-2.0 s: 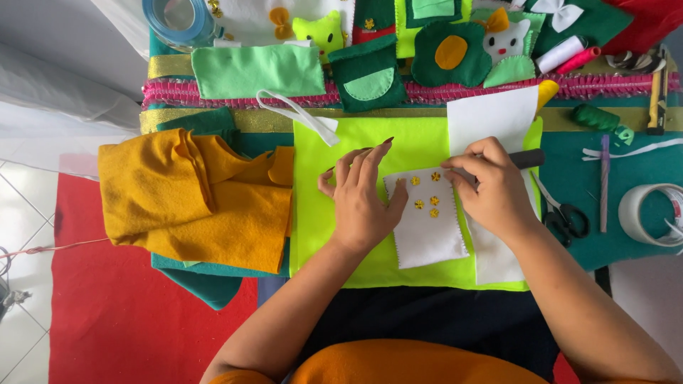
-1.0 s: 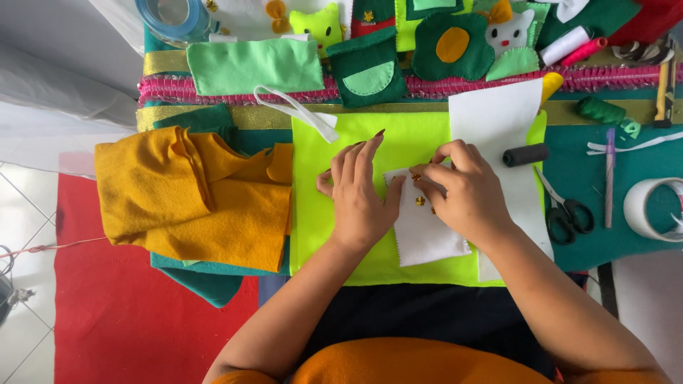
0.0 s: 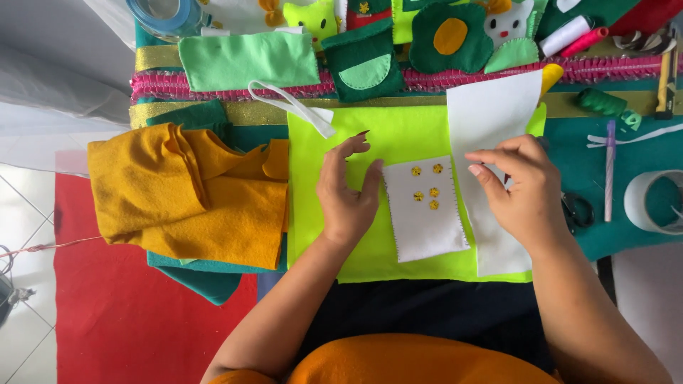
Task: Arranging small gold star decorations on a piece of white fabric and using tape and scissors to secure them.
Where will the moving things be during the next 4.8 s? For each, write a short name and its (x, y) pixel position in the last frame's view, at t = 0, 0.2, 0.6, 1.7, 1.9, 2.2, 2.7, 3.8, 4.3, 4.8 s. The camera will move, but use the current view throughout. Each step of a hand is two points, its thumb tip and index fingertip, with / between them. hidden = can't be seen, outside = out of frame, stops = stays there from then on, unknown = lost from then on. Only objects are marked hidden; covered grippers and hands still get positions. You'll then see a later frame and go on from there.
gold star sequin: hidden (376, 176) (378, 174) (409, 206) (426, 171) (403, 176) stops
left hand: (376, 162)/(365, 148) (364, 167)/(359, 147) (369, 179)/(371, 141) (388, 230)/(425, 245) (405, 199)/(375, 166) (403, 196)/(367, 149) (405, 197)/(369, 150) (409, 200)/(385, 155) (416, 201)/(391, 156) (430, 223)/(436, 182)
right hand: (474, 165)/(469, 154) (468, 167)/(466, 156) (465, 167)/(464, 157) (417, 205)/(414, 212) (433, 171)/(431, 174) (409, 171)/(412, 170) (402, 170)/(409, 169) (422, 174)/(423, 171) (463, 154)/(459, 141) (440, 176)/(444, 165)

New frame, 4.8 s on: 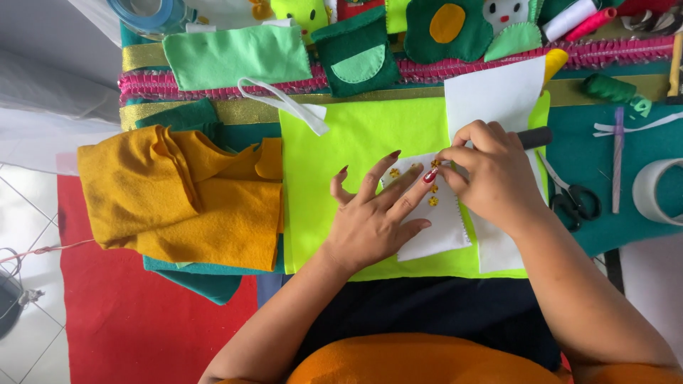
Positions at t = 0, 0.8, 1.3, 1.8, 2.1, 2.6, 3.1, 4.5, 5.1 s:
left hand: (429, 219)/(433, 177) (430, 219)/(426, 174) (430, 219)/(428, 172) (433, 221)/(430, 173) (433, 220)/(429, 173) (430, 218)/(427, 170) (387, 195)/(384, 182) (366, 189)/(364, 166) (414, 222)/(433, 187)
right hand: (440, 169)/(444, 158) (466, 159)/(463, 143) (467, 168)/(462, 151) (468, 169)/(462, 153) (467, 171)/(459, 152) (465, 172)/(458, 153) (452, 173)/(452, 168) (443, 177)/(427, 176) (453, 190)/(444, 182)

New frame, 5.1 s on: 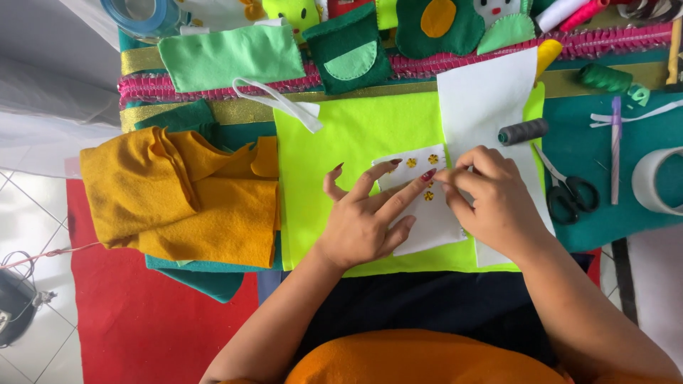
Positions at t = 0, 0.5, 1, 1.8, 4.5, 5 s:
gold star sequin: (430, 182) (430, 182) (425, 183) (439, 191) (443, 201) (443, 201)
left hand: (406, 217)/(425, 182) (398, 230)/(414, 190) (394, 233)/(409, 191) (392, 233)/(405, 191) (155, 283)/(52, 266) unknown
right hand: (447, 185)/(438, 177) (450, 200)/(436, 202) (453, 186)/(434, 185) (466, 192)/(442, 188) unknown

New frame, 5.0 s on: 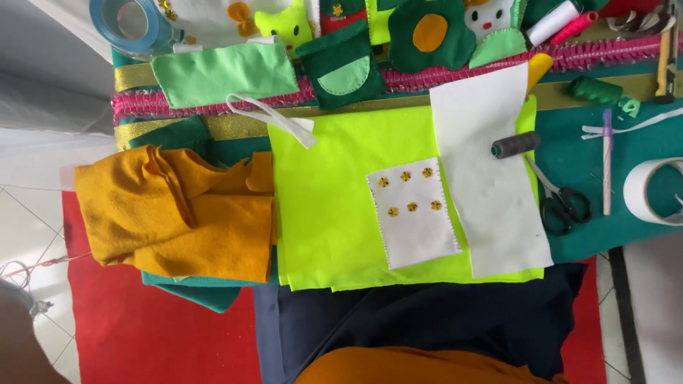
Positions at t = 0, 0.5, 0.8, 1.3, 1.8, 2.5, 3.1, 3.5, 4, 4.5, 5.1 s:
gold star sequin: (393, 211) (393, 211) (393, 211) (395, 214) hidden hidden (390, 218) (397, 227) stops
gold star sequin: (435, 205) (435, 205) (435, 205) (433, 212) (435, 217) (436, 217) (436, 218) (437, 220) hidden hidden (438, 218)

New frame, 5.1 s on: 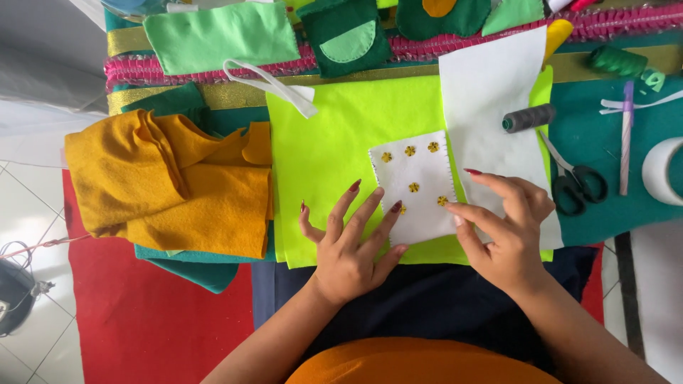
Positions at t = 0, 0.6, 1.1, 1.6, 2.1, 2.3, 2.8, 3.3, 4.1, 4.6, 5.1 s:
gold star sequin: (433, 147) (433, 147) (433, 147) (433, 147) (433, 147) (433, 147) (433, 147) (430, 154) (434, 173) (435, 175) (437, 181)
left hand: (406, 241)/(396, 214) (408, 218)/(416, 191) (404, 222)/(405, 204) (401, 227)/(407, 212) (402, 228)/(403, 216) (402, 228)/(403, 217) (417, 212)/(391, 162) (411, 211)/(387, 162) (409, 212)/(389, 164) (405, 210)/(382, 164) (408, 210)/(387, 160)
right hand: (460, 208)/(449, 207) (420, 221)/(460, 215) (451, 216)/(471, 202) (450, 223)/(442, 205) (456, 222)/(443, 208) (460, 221)/(449, 204) (450, 182)/(443, 157) (435, 189)/(433, 164) (439, 200)/(435, 170) (443, 204)/(436, 175) (480, 203)/(459, 165)

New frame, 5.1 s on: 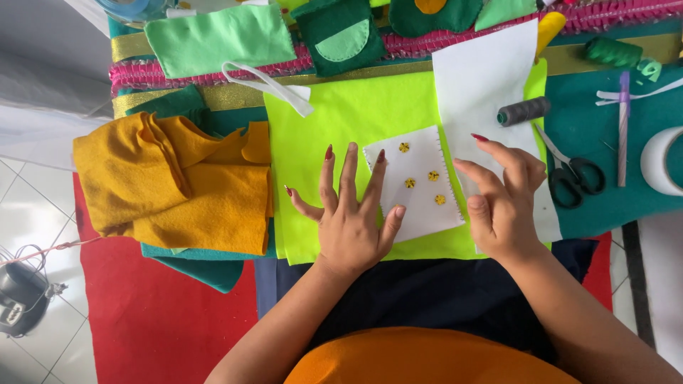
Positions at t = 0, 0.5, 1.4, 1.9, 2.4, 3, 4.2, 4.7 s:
left hand: (405, 205)/(384, 157) (419, 230)/(419, 186) (415, 221)/(407, 165) (415, 214)/(414, 172) (412, 219)/(414, 174) (419, 177)/(419, 142) (349, 166)/(354, 139) (334, 153)/(336, 166)
right hand: (475, 197)/(456, 160) (456, 208)/(434, 179) (461, 215)/(439, 176) (457, 214)/(432, 180) (477, 217)/(451, 172) (472, 216)/(453, 172) (464, 228)/(438, 174) (440, 233)/(411, 178)

